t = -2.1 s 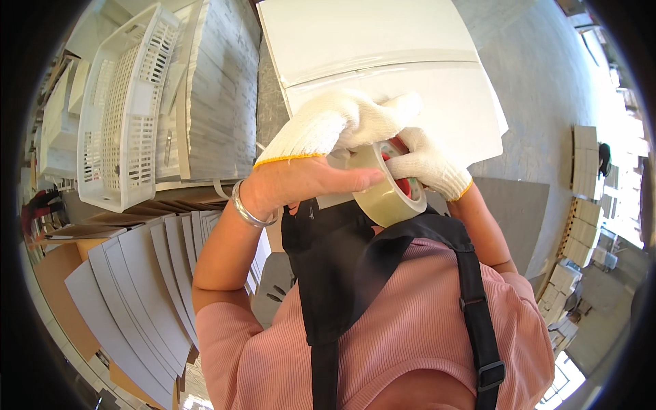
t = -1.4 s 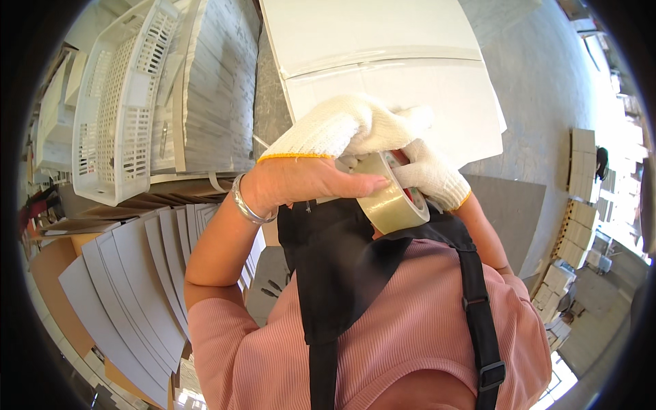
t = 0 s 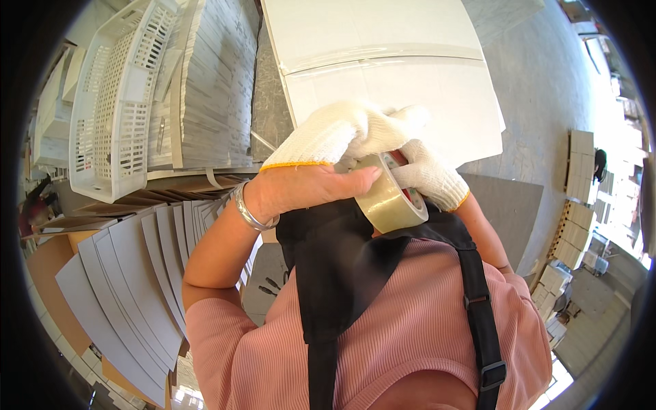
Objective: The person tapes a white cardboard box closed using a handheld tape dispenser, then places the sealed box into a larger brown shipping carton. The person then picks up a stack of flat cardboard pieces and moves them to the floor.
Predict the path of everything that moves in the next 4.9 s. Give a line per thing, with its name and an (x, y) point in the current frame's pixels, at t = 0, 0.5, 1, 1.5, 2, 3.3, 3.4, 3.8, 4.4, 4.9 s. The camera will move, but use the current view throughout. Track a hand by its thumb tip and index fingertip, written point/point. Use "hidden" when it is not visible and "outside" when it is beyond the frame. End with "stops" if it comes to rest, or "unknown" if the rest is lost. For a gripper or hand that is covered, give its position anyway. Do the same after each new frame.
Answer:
red tape dispenser with clear tape roll: (391, 189) (390, 190) (389, 189) (391, 191) (391, 192) (386, 179) (384, 180) (390, 185) (405, 180) (413, 180)
left hand: (375, 184)/(375, 133) (363, 191)/(365, 140) (362, 186)/(363, 138) (371, 187)/(370, 137) (362, 194)/(357, 158) (342, 152)/(337, 126) (344, 159)/(338, 128) (370, 195)/(364, 145) (380, 180)/(371, 151) (384, 178)/(384, 167)
right hand: (384, 180)/(371, 145) (384, 180)/(368, 144) (384, 181)/(368, 147) (383, 178)/(367, 144) (382, 176)/(368, 153) (384, 178)/(367, 158) (384, 177)/(367, 157) (384, 173)/(369, 158) (386, 166)/(371, 141) (396, 156)/(380, 138)

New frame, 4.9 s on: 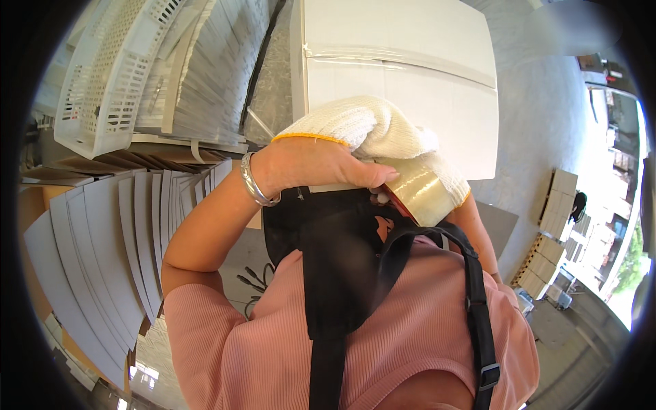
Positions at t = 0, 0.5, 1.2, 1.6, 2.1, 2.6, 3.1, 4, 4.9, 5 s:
left hand: (395, 181)/(391, 171) (404, 191)/(385, 173) (404, 191)/(385, 182) (388, 194)/(379, 173) (380, 192)/(375, 169) (391, 187)/(380, 157) (386, 185)/(389, 150) (379, 176)/(389, 141) (385, 173)/(391, 149) (385, 172)/(389, 150)
right hand: (403, 162)/(387, 141) (400, 158)/(384, 149) (399, 157)/(385, 147) (397, 166)/(380, 146) (404, 171)/(383, 150) (393, 153)/(373, 141) (402, 149)/(381, 140) (412, 148)/(382, 143) (399, 156)/(376, 145) (402, 153)/(378, 146)

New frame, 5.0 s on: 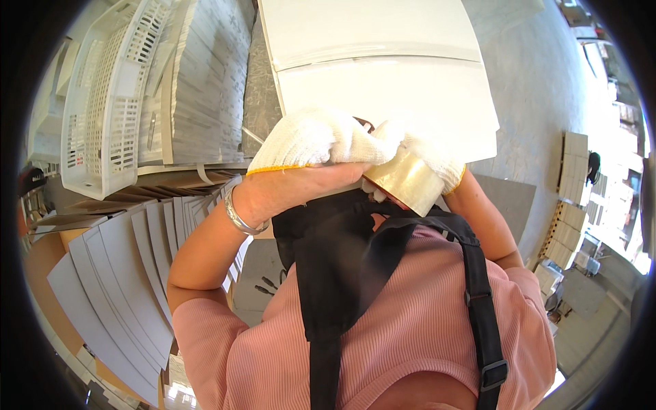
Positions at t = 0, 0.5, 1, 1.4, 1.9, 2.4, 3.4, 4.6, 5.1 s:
red tape dispenser with clear tape roll: (405, 178) (404, 179) (403, 185) (404, 186) (393, 171) (394, 164) (424, 171) (429, 179) (418, 169)
left hand: (366, 169)/(367, 145) (359, 176)/(363, 147) (344, 183)/(360, 161) (349, 188)/(359, 181) (348, 146)/(354, 129) (349, 134)/(348, 99) (395, 167)/(383, 160) (430, 165)/(401, 165) (408, 149)/(395, 129)
right hand: (387, 145)/(364, 142) (379, 136)/(358, 138) (372, 169)/(352, 152) (372, 166)/(354, 151) (382, 146)/(359, 148) (392, 132)/(364, 148) (408, 126)/(370, 145) (397, 152)/(369, 172) (386, 142)/(370, 181)

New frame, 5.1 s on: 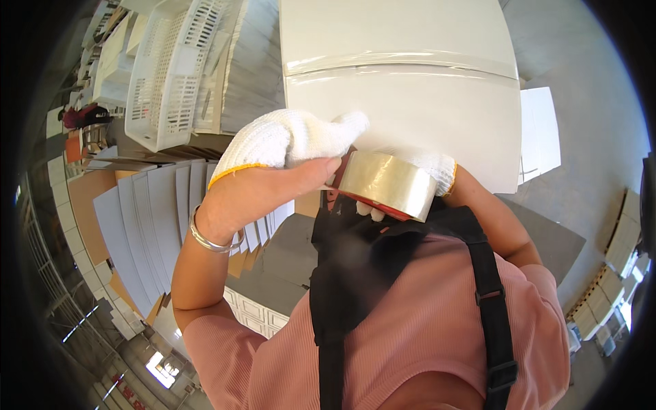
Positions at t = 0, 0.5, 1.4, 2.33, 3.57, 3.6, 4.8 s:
red tape dispenser with clear tape roll: (382, 184) (374, 199) (366, 193) (375, 202) (391, 209) stops
left hand: (340, 164)/(343, 143) (345, 190)/(340, 165) (337, 172)/(336, 153) (345, 194)/(340, 167) (356, 193)/(354, 180) (357, 192)/(356, 180) (358, 188)/(364, 179)
right hand: (370, 152)/(348, 186) (355, 187)/(336, 174) (356, 188)/(339, 176) (363, 194)/(343, 178) (379, 193)/(361, 174) (378, 193)/(360, 175) (376, 188)/(364, 173)

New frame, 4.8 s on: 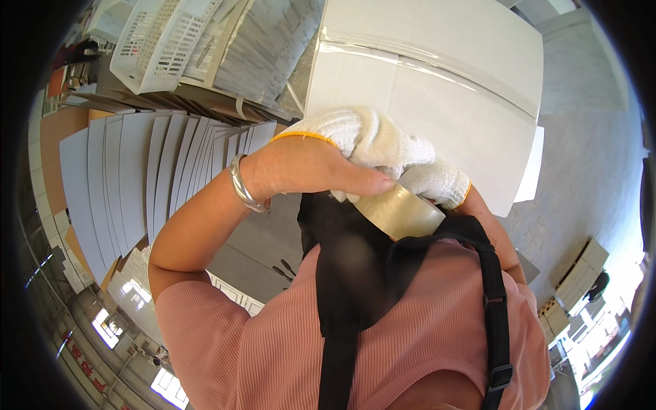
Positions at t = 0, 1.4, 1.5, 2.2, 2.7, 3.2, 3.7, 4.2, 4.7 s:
red tape dispenser with clear tape roll: (400, 210) (400, 207) (399, 207) (397, 207) (399, 196) (412, 162) (409, 160) (410, 155) (413, 151)
left hand: (379, 185)/(377, 175) (376, 185)/(376, 168) (379, 186)/(379, 170) (376, 183)/(379, 164) (371, 177)/(378, 144) (371, 180)/(363, 140) (360, 182)/(373, 166) (372, 156)/(376, 147) (366, 146)/(367, 111)
right hand: (386, 187)/(372, 167) (385, 190)/(362, 166) (384, 190)/(363, 166) (383, 191)/(357, 160) (384, 190)/(355, 151) (416, 158)/(407, 125) (416, 151)/(409, 124) (417, 147)/(412, 123) (416, 144)/(412, 115)

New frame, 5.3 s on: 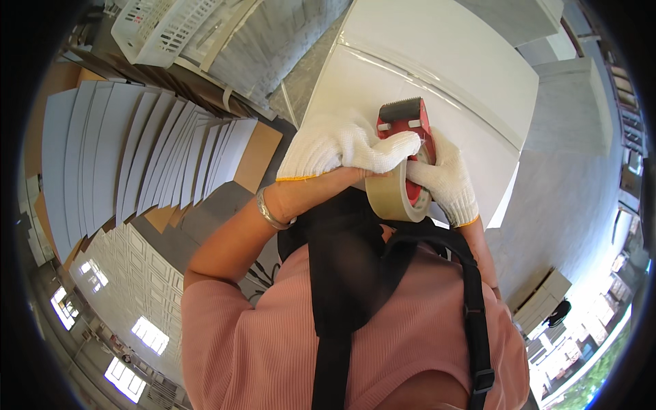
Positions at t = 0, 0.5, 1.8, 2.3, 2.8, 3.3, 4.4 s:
red tape dispenser with clear tape roll: (402, 169) (401, 168) (405, 168) (400, 170) (405, 182) (409, 192) (414, 209)
left hand: (384, 180)/(385, 156) (374, 171)/(384, 149) (354, 158)/(367, 142) (381, 173)/(387, 130) (373, 164)/(381, 155) (374, 162)/(388, 155) (373, 176)/(388, 134)
right hand: (406, 162)/(404, 136) (406, 162)/(410, 134) (410, 161)/(408, 132) (409, 163)/(405, 134) (422, 192)/(409, 139) (423, 207)/(415, 156) (433, 219)/(444, 158)

